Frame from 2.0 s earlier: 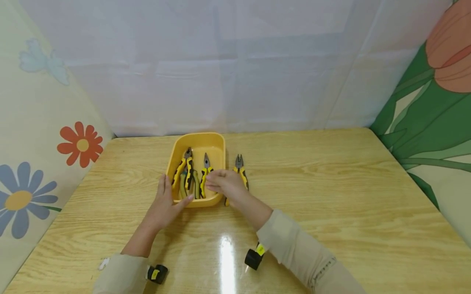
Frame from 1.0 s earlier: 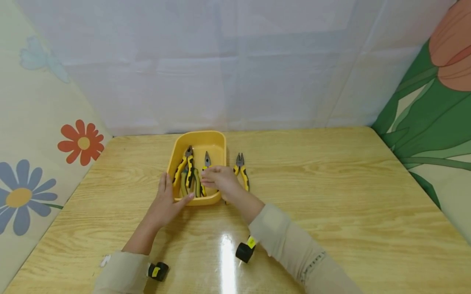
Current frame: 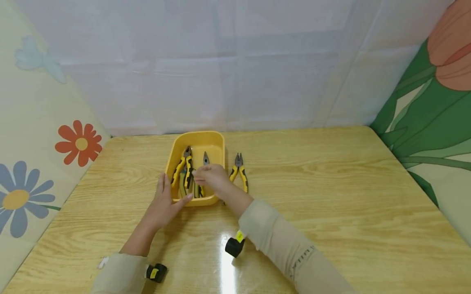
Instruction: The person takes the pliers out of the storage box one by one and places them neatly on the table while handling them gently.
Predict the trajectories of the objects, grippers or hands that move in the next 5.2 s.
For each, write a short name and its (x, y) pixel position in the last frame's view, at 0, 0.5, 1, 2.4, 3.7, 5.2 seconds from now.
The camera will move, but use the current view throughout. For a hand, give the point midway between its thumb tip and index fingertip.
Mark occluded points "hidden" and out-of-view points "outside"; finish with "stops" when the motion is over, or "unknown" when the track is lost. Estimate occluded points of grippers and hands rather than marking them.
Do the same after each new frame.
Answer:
right hand: (194, 173) (191, 175) (190, 175) (190, 177) stops

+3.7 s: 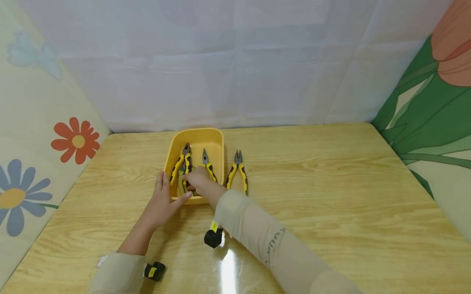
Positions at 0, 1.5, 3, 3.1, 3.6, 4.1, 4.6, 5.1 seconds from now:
large yellow and black combination pliers: (184, 160) (184, 161) (189, 151) (190, 151) (189, 151) (190, 151) (191, 153) (197, 155)
right hand: (185, 178) (188, 177) (194, 169) (194, 169) (192, 171) (196, 171) (198, 174) (205, 176)

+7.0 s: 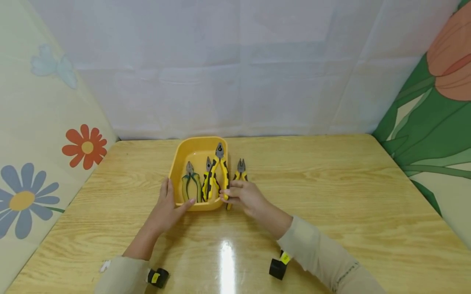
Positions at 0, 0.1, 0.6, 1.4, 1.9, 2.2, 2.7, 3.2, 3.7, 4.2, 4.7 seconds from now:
large yellow and black combination pliers: (219, 165) (221, 166) (226, 167) (230, 169) (234, 170) (236, 172) (239, 172) (243, 173) (248, 174) (251, 175) (255, 176)
right hand: (229, 188) (230, 189) (233, 191) (238, 192) (242, 193) (245, 195) (247, 196) (251, 197) (256, 197) (259, 198) (264, 198)

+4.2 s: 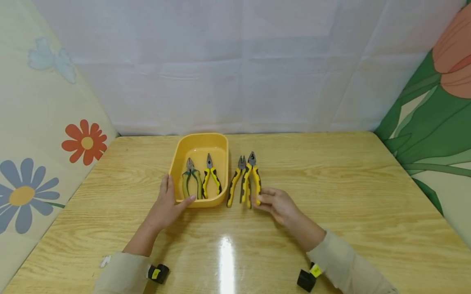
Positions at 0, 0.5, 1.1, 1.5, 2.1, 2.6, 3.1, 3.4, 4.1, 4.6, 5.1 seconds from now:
large yellow and black combination pliers: (252, 172) (256, 173) (258, 174) (260, 174) stops
right hand: (260, 195) (265, 195) (267, 196) (270, 196) stops

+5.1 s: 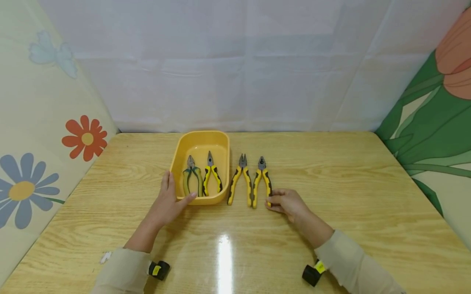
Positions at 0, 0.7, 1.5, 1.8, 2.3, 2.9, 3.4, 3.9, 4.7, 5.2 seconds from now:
right hand: (271, 197) (271, 198) (270, 200) (270, 200) (270, 201) (273, 196) (272, 193) (266, 193) (255, 190) (247, 185)

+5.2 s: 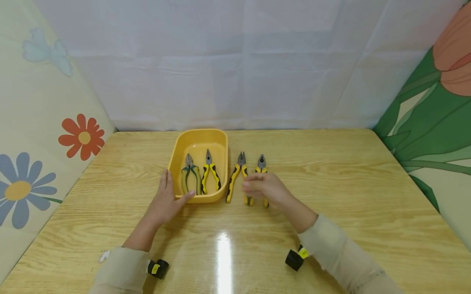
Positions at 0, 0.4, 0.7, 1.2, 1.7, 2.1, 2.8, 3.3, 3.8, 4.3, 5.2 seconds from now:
right hand: (246, 182) (240, 180) (235, 179) (229, 175) (226, 171) (222, 169) (218, 170) (216, 170) (212, 171) (211, 174) (211, 180)

